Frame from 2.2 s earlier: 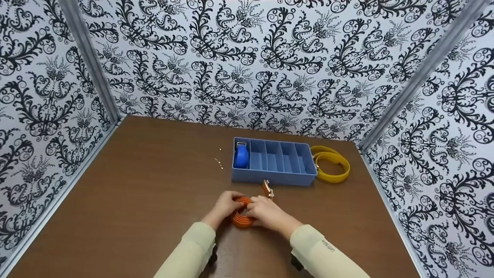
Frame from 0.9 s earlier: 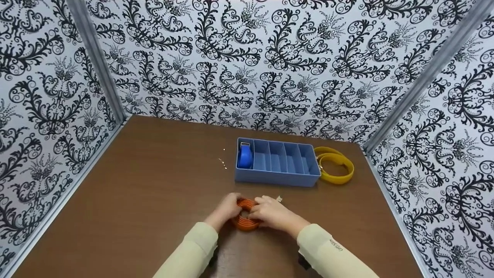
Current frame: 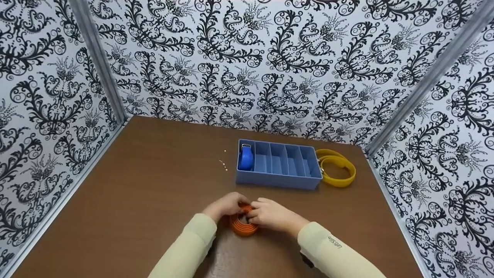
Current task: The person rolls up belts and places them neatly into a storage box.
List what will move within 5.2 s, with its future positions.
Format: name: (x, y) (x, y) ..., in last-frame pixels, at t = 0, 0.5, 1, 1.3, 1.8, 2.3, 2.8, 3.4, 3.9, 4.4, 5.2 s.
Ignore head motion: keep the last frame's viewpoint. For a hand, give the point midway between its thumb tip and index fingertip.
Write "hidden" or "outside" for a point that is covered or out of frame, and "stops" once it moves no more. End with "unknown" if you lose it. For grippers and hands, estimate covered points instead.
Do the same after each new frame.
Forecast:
orange belt: (243, 222) (241, 220) (241, 219) (241, 219) (244, 217) (243, 216) (244, 216) (245, 216) (251, 206) (254, 193) (269, 164)
left hand: (249, 212) (248, 211) (250, 209) (251, 206) (241, 218) (238, 220) (238, 223) (241, 226) (247, 212) (255, 197) (270, 169)
right hand: (252, 223) (252, 222) (252, 222) (251, 222) (251, 223) (250, 223) (249, 224) (250, 226) (262, 195) (259, 206) (274, 176)

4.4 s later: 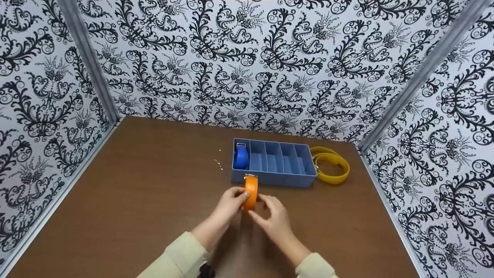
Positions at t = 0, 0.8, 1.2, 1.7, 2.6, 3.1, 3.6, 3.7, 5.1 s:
orange belt: (250, 192) (264, 163) (265, 156) (263, 151) (266, 150) (261, 155) stops
left hand: (251, 196) (265, 167) (265, 158) (263, 157) (266, 146) (260, 156) (259, 161) stops
right hand: (255, 204) (270, 174) (269, 166) (269, 162) (273, 147) (266, 156) (264, 163) stops

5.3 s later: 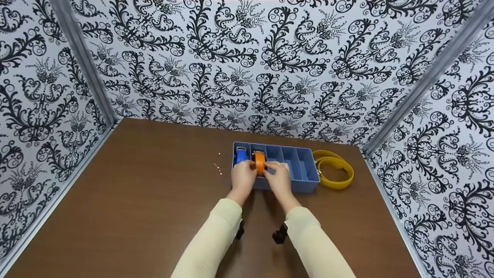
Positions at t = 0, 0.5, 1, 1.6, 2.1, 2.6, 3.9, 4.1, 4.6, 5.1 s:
yellow belt: (334, 169) (334, 169) (334, 169) (334, 169) (334, 167) (337, 174) (338, 199) (338, 201) (339, 205) (335, 206)
left hand: (258, 169) (257, 173) (256, 187) (271, 204) (275, 207) (274, 211) (274, 225) (272, 225) (270, 226) (266, 226)
right hand: (265, 168) (269, 180) (300, 185) (325, 189) (327, 187) (331, 195) (329, 221) (327, 223) (340, 228) (329, 232)

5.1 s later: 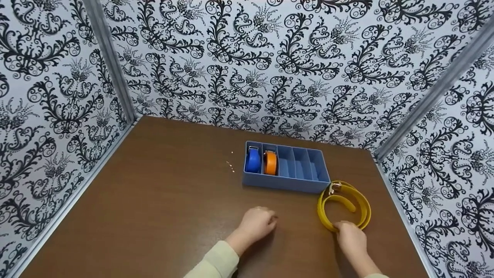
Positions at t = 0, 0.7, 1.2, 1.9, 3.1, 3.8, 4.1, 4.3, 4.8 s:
yellow belt: (344, 205) (314, 211) (296, 209) (277, 205) (262, 204) (260, 205) stops
left hand: (276, 222) (278, 216) (270, 213) (251, 208) (238, 199) (233, 201) stops
right hand: (338, 232) (293, 224) (275, 221) (265, 223) (270, 208) (272, 207) (272, 210) (271, 213) (271, 221)

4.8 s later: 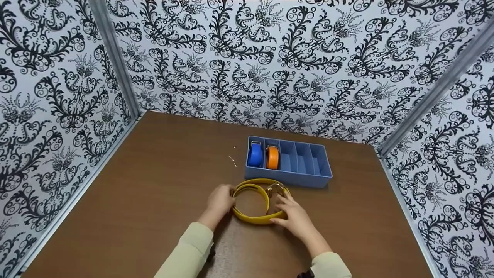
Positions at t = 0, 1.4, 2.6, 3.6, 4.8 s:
left hand: (237, 197) (233, 193) (237, 208) (210, 205) (230, 209)
right hand: (273, 215) (279, 217) (291, 204) (321, 212) (274, 214)

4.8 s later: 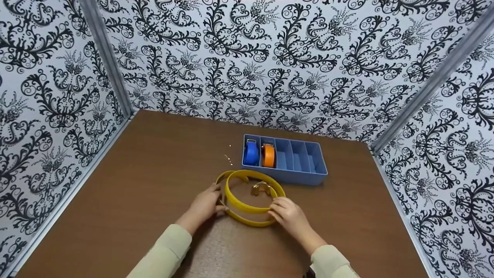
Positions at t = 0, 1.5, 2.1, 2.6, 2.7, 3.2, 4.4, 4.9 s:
yellow belt: (250, 201) (262, 213) (282, 215) (289, 214) (289, 214) (290, 209) (288, 204) (286, 202)
left hand: (226, 208) (219, 204) (216, 205) (209, 204) (210, 204) (210, 203) (208, 191) (195, 175)
right hand: (270, 212) (298, 213) (319, 217) (352, 214) (353, 212) (320, 206) (291, 208) (290, 206)

